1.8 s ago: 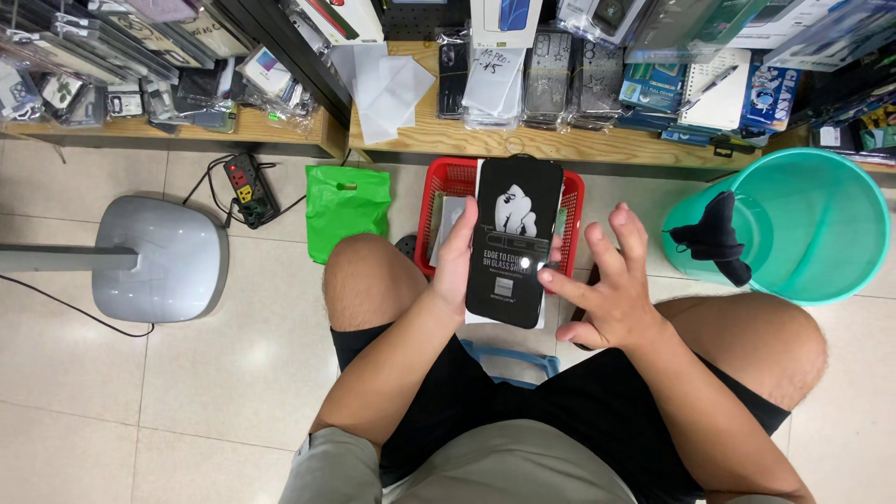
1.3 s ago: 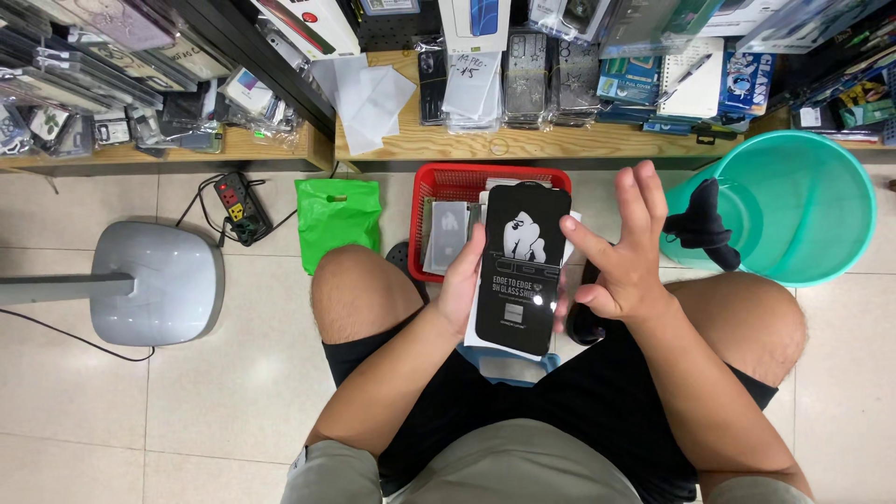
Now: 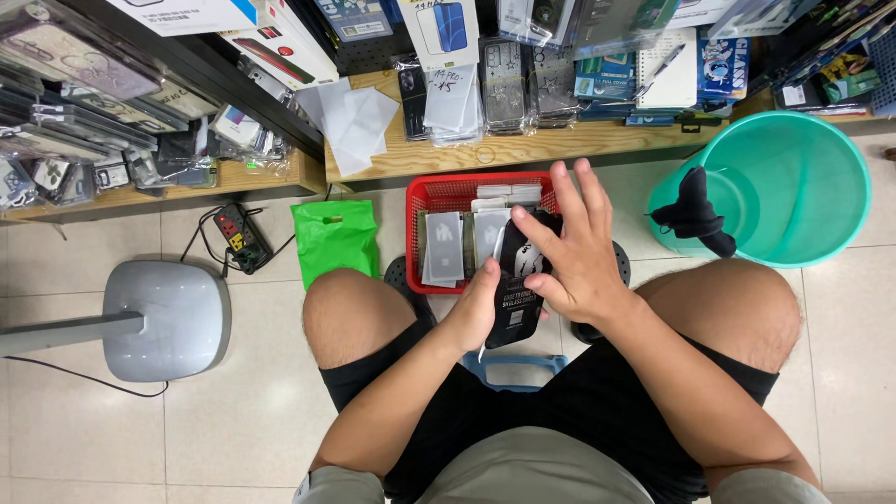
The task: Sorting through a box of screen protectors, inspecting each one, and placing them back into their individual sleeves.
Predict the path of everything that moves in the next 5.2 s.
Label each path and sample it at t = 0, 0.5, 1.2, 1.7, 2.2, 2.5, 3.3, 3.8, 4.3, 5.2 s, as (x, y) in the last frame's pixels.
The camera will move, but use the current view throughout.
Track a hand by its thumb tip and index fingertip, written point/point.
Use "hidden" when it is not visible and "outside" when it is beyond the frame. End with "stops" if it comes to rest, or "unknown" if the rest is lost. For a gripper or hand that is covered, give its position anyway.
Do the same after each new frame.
black screen protector with gorilla print: (521, 277) (506, 263) (495, 260) (473, 243) (455, 236) (448, 234) (526, 203) (602, 205) (587, 197) (493, 217)
white paper sleeve: (510, 284) (495, 273) (487, 271) (465, 259) (457, 250) (449, 251) (463, 238) (434, 235) (452, 232) (466, 248)
left hand: (490, 265)/(536, 260) (483, 249)/(517, 228) (478, 231)/(500, 214) (462, 219)/(476, 204) (418, 213)/(490, 215) (405, 209)/(488, 217) (449, 228)/(459, 205) (431, 211)/(433, 193) (443, 219)/(461, 215) (454, 227)/(461, 215)
right hand: (527, 288)/(511, 212) (547, 248)/(544, 182) (497, 305)/(483, 241) (481, 345)/(461, 292) (485, 355)/(461, 310) (510, 359)/(485, 315) (512, 267)/(542, 183) (665, 242)/(543, 189) (645, 224)/(540, 209) (482, 266)/(523, 192)

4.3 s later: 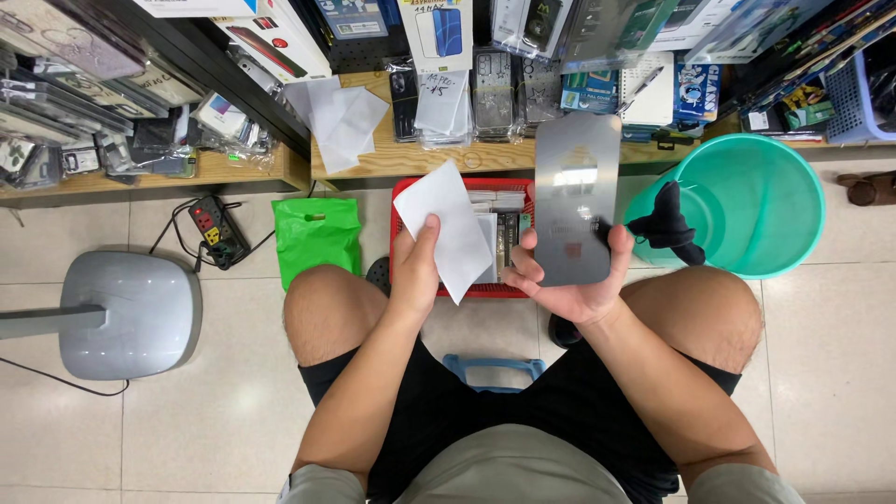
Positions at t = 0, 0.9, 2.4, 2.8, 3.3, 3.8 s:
black screen protector with gorilla print: (575, 200) (483, 218) (467, 246) (484, 247) (497, 264) (458, 244)
white paper sleeve: (442, 231) (454, 247) (464, 253) (468, 255) (484, 274) (443, 258)
left hand: (434, 217)/(452, 215) (444, 226)/(451, 215) (424, 221)/(495, 220) (468, 230)/(498, 211) (469, 243)/(518, 241) (410, 209)/(479, 205)
right hand: (628, 228)/(531, 210) (471, 265)/(514, 194) (564, 209)/(528, 197) (513, 251)/(513, 185) (505, 285)/(492, 206) (469, 366)/(441, 313)

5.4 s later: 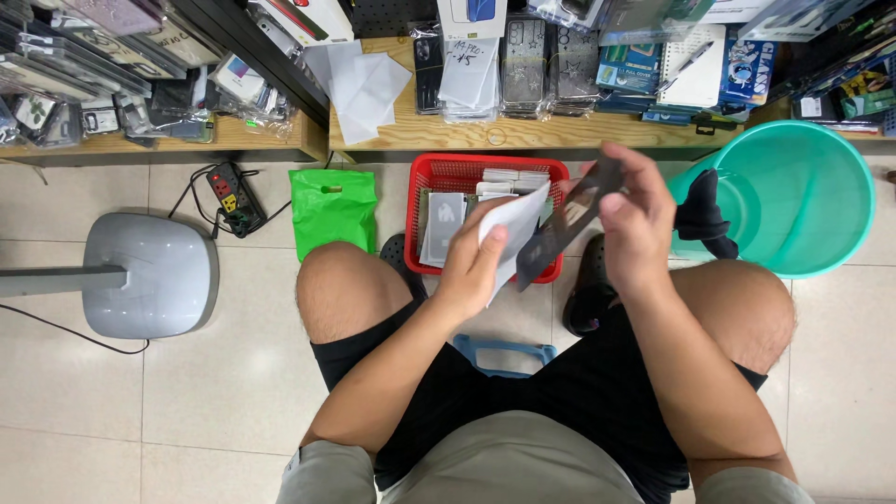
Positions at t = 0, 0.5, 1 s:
black screen protector with gorilla print: (568, 221) (638, 252) (644, 258)
left hand: (497, 225)/(520, 207) (504, 216)/(497, 229) (500, 213)/(497, 219)
right hand: (606, 203)/(605, 147) (714, 198)/(634, 143) (722, 197)/(656, 153)

